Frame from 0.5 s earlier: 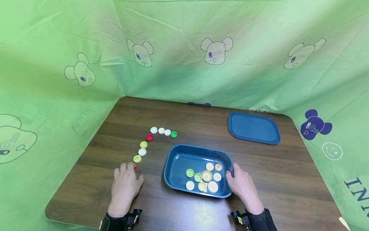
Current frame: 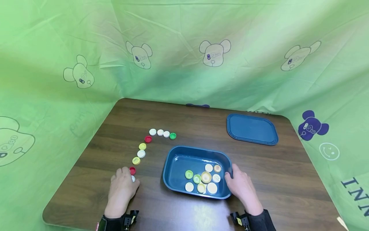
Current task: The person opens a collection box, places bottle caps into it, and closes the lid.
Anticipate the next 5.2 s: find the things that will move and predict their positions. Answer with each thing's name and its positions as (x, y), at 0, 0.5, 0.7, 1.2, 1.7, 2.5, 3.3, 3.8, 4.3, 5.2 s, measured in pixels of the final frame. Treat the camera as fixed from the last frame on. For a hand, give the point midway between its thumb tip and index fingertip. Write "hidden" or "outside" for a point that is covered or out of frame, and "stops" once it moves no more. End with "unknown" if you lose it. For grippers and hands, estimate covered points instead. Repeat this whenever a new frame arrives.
white bottle cap: (133, 178) (133, 177) (136, 175) (169, 165) (180, 165) (195, 166) stops
left hand: (130, 183) (129, 182) (133, 179) (168, 168) (199, 169) (192, 163) (138, 170) (134, 175) stops

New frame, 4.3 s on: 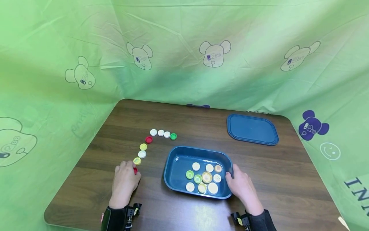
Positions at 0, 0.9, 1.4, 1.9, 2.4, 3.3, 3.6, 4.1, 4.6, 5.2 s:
red bottle cap: (135, 171) (135, 169) (147, 164) (169, 168) (180, 174) (179, 179) stops
left hand: (133, 175) (133, 173) (147, 167) (169, 171) (182, 179) (180, 177) (160, 165) (138, 162) (137, 166) (136, 165)

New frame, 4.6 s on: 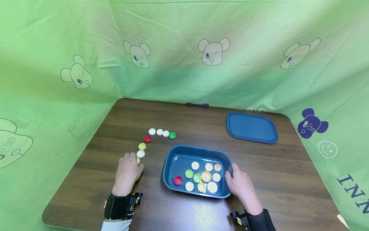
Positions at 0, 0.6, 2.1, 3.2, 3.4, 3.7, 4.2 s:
yellow bottle cap: (138, 160) (138, 160) (178, 166) (178, 170) stops
left hand: (135, 166) (135, 165) (178, 170) (166, 162) (157, 159) (147, 158) (142, 159)

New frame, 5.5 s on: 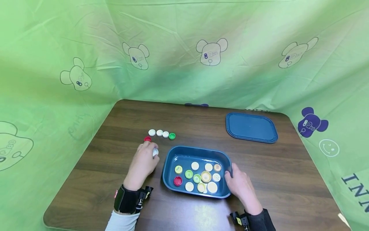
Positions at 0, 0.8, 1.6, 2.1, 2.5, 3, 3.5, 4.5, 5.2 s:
white bottle cap: (155, 152) (184, 159) (176, 162) stops
yellow bottle cap: (142, 147) (142, 147) (143, 147) (144, 147) (144, 147) (143, 146) (144, 145) (160, 146) (182, 159)
left hand: (155, 154) (187, 162) (148, 149) (142, 149) (139, 151) (139, 151) (140, 148) (160, 148) (183, 162)

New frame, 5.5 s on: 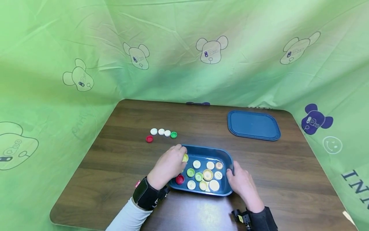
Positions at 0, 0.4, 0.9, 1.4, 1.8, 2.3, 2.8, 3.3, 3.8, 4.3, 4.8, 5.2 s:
red bottle cap: (149, 139) (149, 139) (149, 139) (150, 139) (151, 138) (151, 138) (152, 138) (152, 138) (156, 139) (173, 149) (183, 158) (186, 161)
left hand: (186, 161) (180, 157) (165, 152) (154, 146) (149, 142) (148, 140) (148, 140) (148, 140) (154, 141) (174, 151) (184, 162) (187, 164)

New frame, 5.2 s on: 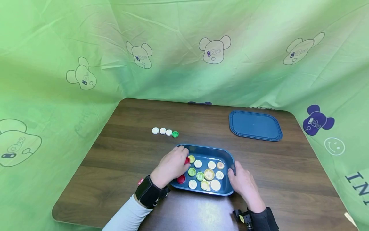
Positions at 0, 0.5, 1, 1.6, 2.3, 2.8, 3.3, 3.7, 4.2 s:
white bottle cap: (155, 130) (155, 130) (155, 130) (158, 131) (157, 130) (157, 130) (158, 129) (167, 141) (182, 167)
left hand: (188, 163) (183, 157) (166, 142) (156, 134) (154, 132) (155, 132) (156, 132) (167, 142) (185, 171)

